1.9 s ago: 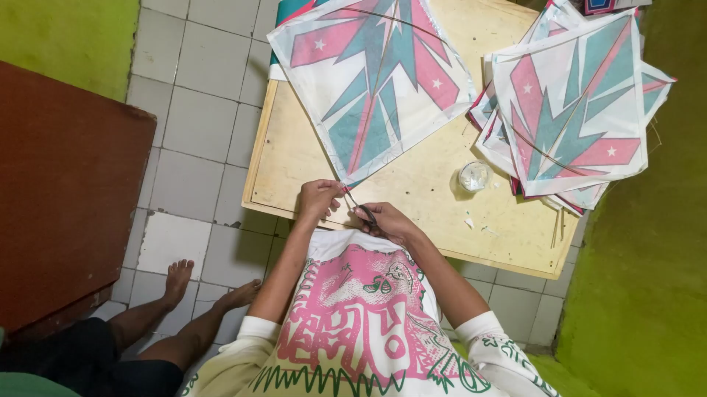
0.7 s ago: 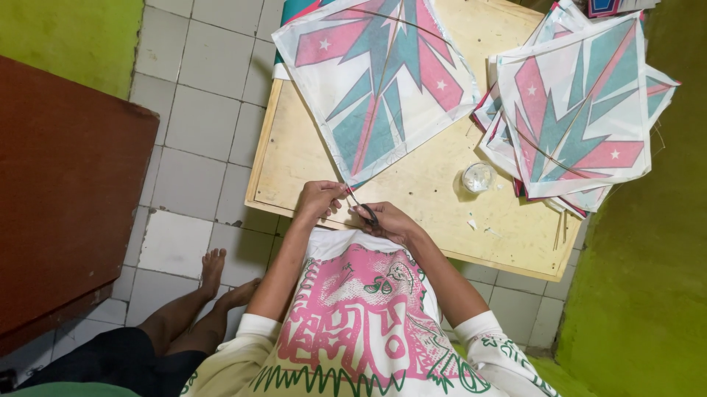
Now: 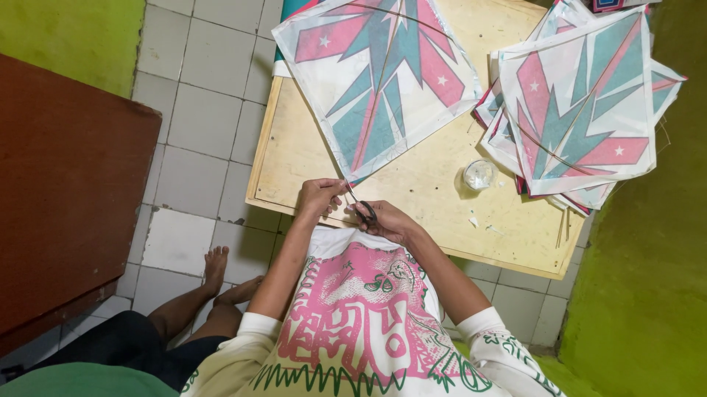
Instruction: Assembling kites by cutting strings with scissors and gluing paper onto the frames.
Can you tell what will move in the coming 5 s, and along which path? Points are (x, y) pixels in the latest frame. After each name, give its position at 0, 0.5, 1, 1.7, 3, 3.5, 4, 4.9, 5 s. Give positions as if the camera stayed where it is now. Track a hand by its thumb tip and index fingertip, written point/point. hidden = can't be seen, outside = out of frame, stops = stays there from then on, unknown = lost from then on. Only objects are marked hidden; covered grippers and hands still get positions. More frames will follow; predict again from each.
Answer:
black-handled scissors: (363, 208) (360, 205) (357, 203) (356, 204) (372, 196) (418, 199) (425, 202) stops
pink and teal paper kite: (378, 77) (377, 76) (375, 75) (372, 79) (379, 76) (388, 70) stops
left hand: (344, 186)/(343, 185) (342, 182)/(342, 183) (338, 183)/(339, 186) (326, 182)/(327, 182) (311, 169)/(315, 168) (339, 169)/(333, 161) (350, 175)/(341, 166) stops
right hand: (353, 202)/(353, 213) (350, 200)/(353, 213) (345, 198)/(352, 212) (347, 195)/(354, 211) (360, 204)/(366, 192) (425, 215)/(432, 188) (366, 181)/(384, 168) (364, 170)/(377, 159) (360, 171)/(373, 157)

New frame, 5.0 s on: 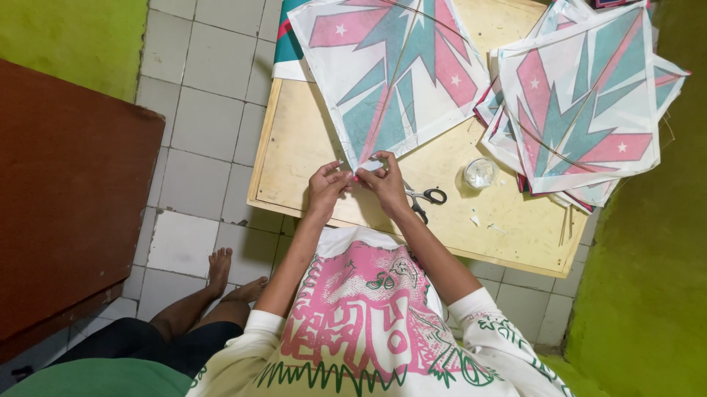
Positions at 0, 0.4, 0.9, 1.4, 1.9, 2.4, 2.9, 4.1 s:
left hand: (351, 176)/(340, 164) (347, 180)/(340, 169) (344, 178)/(340, 171) (362, 171)/(367, 177) (336, 166)/(335, 163) (327, 157)/(330, 171) (353, 168)/(352, 162) (360, 185)/(354, 183)
right hand: (360, 171)/(373, 157) (356, 172)/(369, 159) (362, 177)/(373, 151) (372, 184)/(378, 157) (413, 187)/(421, 171) (422, 188)/(427, 176) (414, 195)/(420, 181) (422, 195)/(423, 188)

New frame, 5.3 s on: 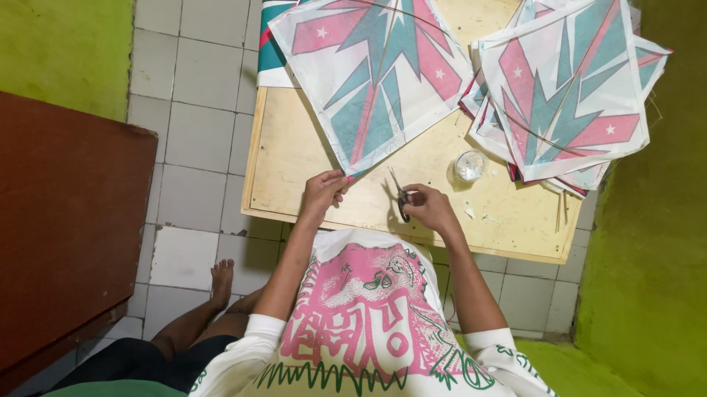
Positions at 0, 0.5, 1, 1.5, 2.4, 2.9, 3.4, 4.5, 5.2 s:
black-handled scissors: (401, 196) (368, 208) (358, 201) (354, 199) (352, 198) (352, 197) (354, 195) (426, 197) (433, 199)
left hand: (346, 181)/(342, 173) (341, 175)/(346, 174) (345, 177)/(344, 177) (334, 179)/(336, 181) (335, 175)/(338, 174) (334, 176)/(335, 175) (330, 182)/(332, 182) (360, 179)/(360, 172) (398, 198)/(396, 188)
right hand: (403, 209)/(404, 189) (366, 215)/(363, 207) (354, 199)/(352, 202) (348, 198)/(348, 198) (345, 196)/(346, 197) (344, 194)/(345, 196) (346, 196)/(348, 196) (428, 203)/(426, 192) (395, 206)/(407, 175)

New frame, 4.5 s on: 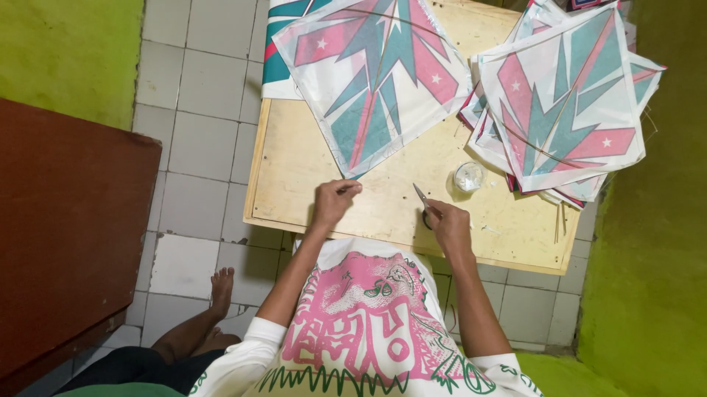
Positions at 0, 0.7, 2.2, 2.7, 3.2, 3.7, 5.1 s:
left hand: (361, 189)/(361, 182) (398, 209)/(396, 198) (357, 189)/(351, 188) (354, 191)/(350, 190) (357, 190)/(354, 191) (357, 192)/(353, 190) (355, 194)/(343, 192)
right hand: (428, 214)/(426, 203) (396, 216)/(407, 186) (455, 186)/(467, 185) (454, 187)/(465, 187) (443, 184)/(462, 177) (366, 200)/(356, 184) (377, 188)/(365, 166)

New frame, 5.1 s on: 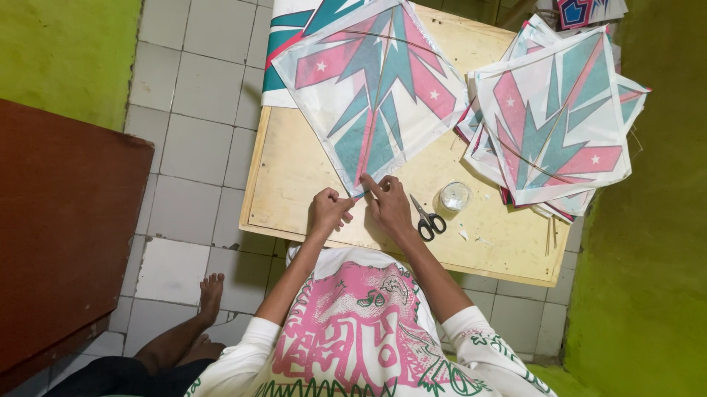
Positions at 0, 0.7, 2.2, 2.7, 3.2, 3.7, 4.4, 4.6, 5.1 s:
pink and teal paper kite: (370, 94) (366, 100) (369, 100) (369, 99) (369, 98) (369, 97) (362, 107) stops
left hand: (354, 203)/(341, 201) (343, 210)/(341, 208) (361, 204)/(355, 193) (353, 198)/(353, 194) (350, 198)/(352, 195) (355, 200)/(353, 195) (357, 203)/(346, 194) (356, 201)/(350, 193) (346, 200)/(344, 194)
right hand: (375, 197)/(364, 176) (443, 192)/(447, 176) (377, 204)/(369, 185) (375, 199)/(368, 180) (375, 203)/(364, 182) (425, 191)/(437, 178) (452, 201)/(462, 196) (452, 202)/(458, 201) (456, 203)/(464, 196)

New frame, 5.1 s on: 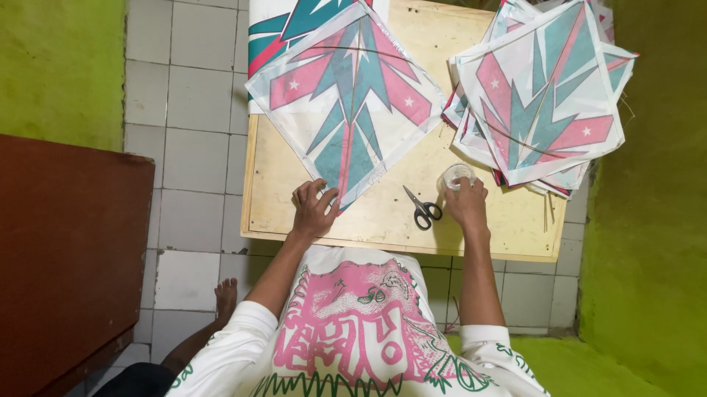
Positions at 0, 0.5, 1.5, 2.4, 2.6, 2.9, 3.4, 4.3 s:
left hand: (339, 200)/(337, 194) (338, 209)/(342, 201) (343, 224)/(343, 212) stops
right hand: (448, 191)/(456, 183) (415, 195)/(424, 183) (350, 212)/(344, 195) (354, 211)/(348, 192) (350, 213)/(340, 195) (353, 210)/(348, 188) (350, 213)/(343, 194) (350, 211)/(343, 192)

